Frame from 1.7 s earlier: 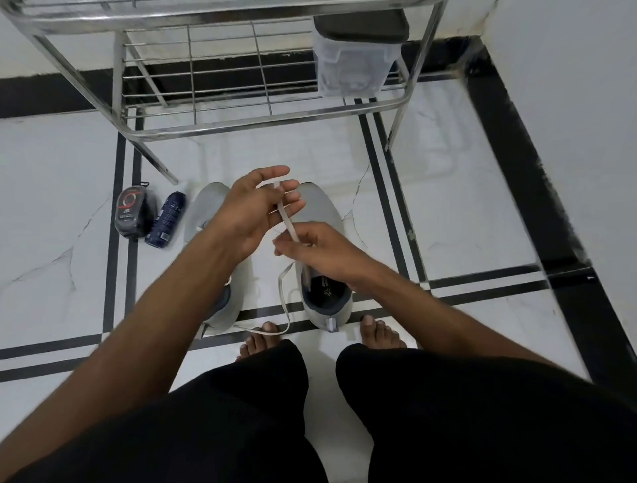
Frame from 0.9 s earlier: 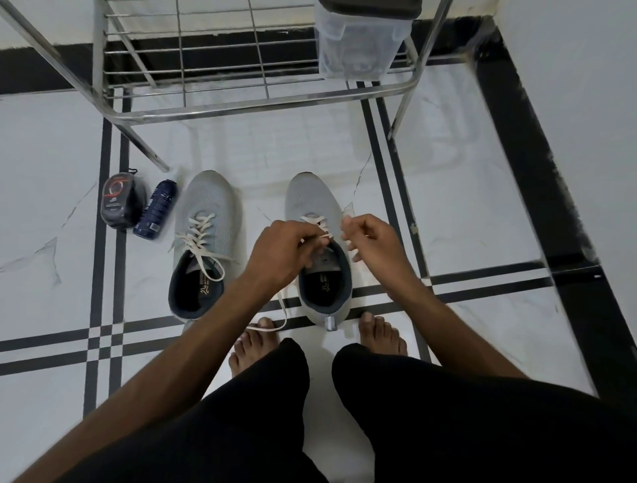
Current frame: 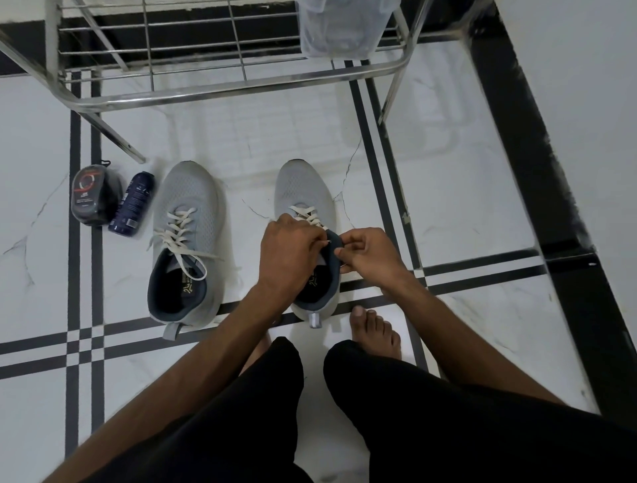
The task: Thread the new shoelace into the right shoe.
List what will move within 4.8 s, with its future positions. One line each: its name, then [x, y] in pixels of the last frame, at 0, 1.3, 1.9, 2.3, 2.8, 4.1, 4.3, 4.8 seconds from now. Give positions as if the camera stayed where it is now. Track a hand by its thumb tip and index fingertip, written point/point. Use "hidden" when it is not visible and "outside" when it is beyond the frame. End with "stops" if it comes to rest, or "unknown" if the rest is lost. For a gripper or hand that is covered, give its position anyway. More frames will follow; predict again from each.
white shoelace: [311, 219] [301, 231] [313, 233] [311, 233] [312, 240] [319, 212] [317, 210] [317, 206]
left hand: [320, 239]/[318, 242] [287, 253]/[271, 259] [278, 254]/[266, 265] [272, 235]/[267, 249] [248, 183]/[244, 180] [323, 44]/outside [320, 50]/outside [311, 42]/outside
right hand: [337, 253]/[335, 245] [335, 246]/[327, 242] [346, 243]/[342, 248] [350, 233]/[349, 242] [370, 172]/[372, 174] [321, 24]/outside [327, 17]/outside [336, 12]/outside

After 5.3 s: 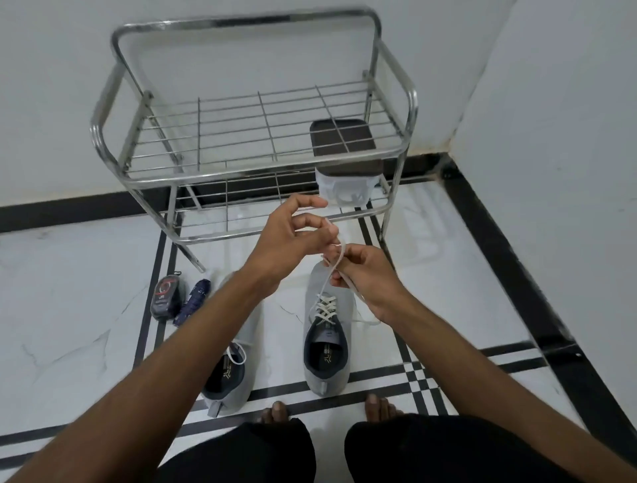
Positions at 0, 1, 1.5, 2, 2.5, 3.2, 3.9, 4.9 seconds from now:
white shoelace: [326, 297] [327, 306] [339, 296] [338, 299] [332, 298] [325, 305] [329, 311] [333, 307]
left hand: [335, 231]/[325, 207] [315, 311]/[318, 315] [347, 319]/[351, 323] [348, 309]/[335, 302] [333, 291]/[334, 290] [319, 290]/[301, 284] [273, 286]/[285, 290] [322, 306]/[325, 315]
right hand: [327, 257]/[324, 260] [350, 297]/[346, 297] [348, 261]/[342, 239] [337, 285]/[339, 268] [341, 254]/[342, 256] [333, 294]/[326, 296] [348, 301]/[348, 305] [344, 282]/[344, 292]

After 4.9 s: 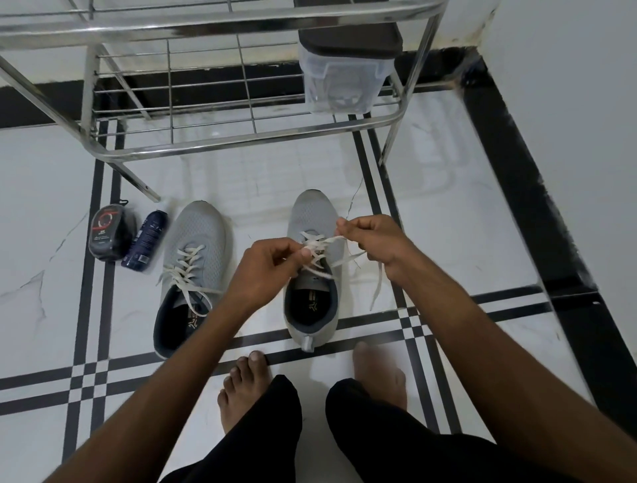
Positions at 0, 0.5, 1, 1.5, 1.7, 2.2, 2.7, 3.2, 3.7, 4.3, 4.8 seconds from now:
white shoelace: [320, 251] [315, 250] [313, 254] [318, 252] [310, 259] [313, 260] [315, 272] [313, 267] [318, 260] [311, 262] [310, 267]
left hand: [307, 250]/[310, 261] [312, 269]/[301, 262] [294, 278]/[297, 273] [308, 263]/[306, 262] [229, 259]/[230, 274] [298, 278]/[294, 273] [277, 281]/[275, 294] [286, 246]/[295, 260] [317, 252]/[309, 237] [305, 261]/[292, 240] [309, 267]/[319, 251]
right hand: [336, 220]/[334, 233] [331, 224]/[332, 238] [341, 227]/[338, 247] [342, 222]/[340, 247] [358, 243]/[363, 267] [324, 279]/[323, 268] [340, 272]/[347, 281] [331, 238]/[321, 245] [309, 246]/[307, 261] [316, 257]/[313, 251] [319, 257]/[319, 254]

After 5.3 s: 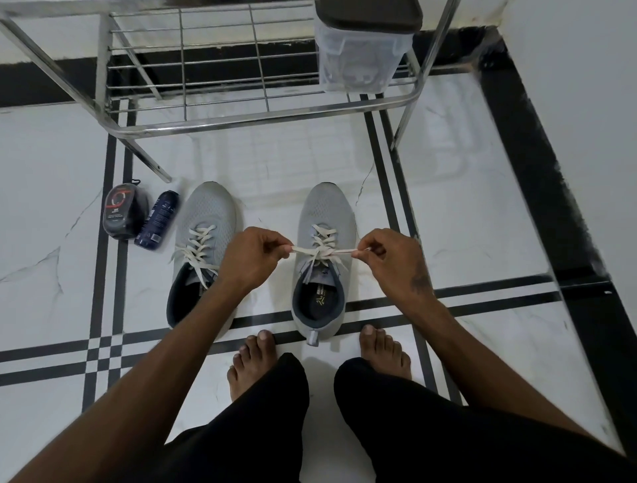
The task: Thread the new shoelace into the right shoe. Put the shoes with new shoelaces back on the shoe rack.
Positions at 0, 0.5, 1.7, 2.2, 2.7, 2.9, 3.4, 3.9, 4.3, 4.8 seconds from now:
grey sneaker (right shoe): [322, 262] [322, 262] [318, 265] [319, 262] [374, 176] [383, 41] outside outside outside outside
grey sneaker (left shoe): [203, 256] [203, 256] [223, 259] [241, 256] [206, 172] [164, 19] outside outside outside outside
white shoelace: [322, 251] [322, 253] [320, 249] [317, 227] [379, 142] outside outside outside outside outside
left hand: [289, 247]/[292, 249] [275, 255]/[278, 257] [235, 337]/[233, 311] [238, 335]/[221, 313] [200, 364]/[177, 296] [191, 292]/[135, 239] outside outside outside [51, 166]/[49, 169]
right hand: [353, 252]/[360, 252] [363, 258]/[369, 258] [316, 345]/[327, 291] [325, 308]/[346, 295] [419, 338]/[459, 312] [426, 243]/[454, 189] outside outside outside [115, 177]/[146, 184]

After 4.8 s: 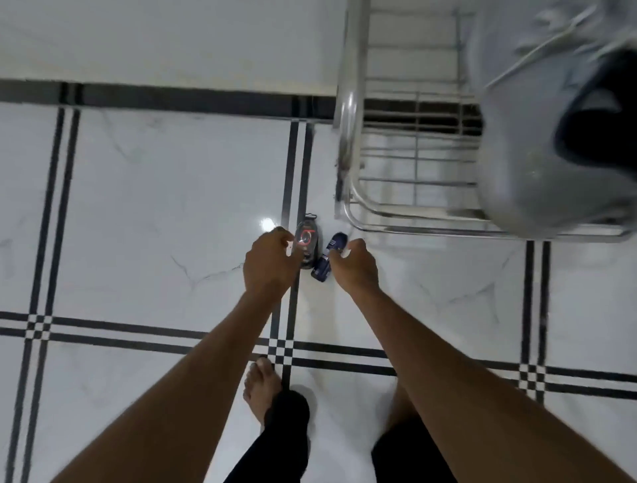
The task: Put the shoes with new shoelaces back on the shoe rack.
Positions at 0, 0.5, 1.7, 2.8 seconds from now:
left hand: [302, 244]/[293, 239] [311, 257]/[293, 247] unknown
right hand: [336, 249]/[349, 249] [321, 263]/[336, 255] unknown

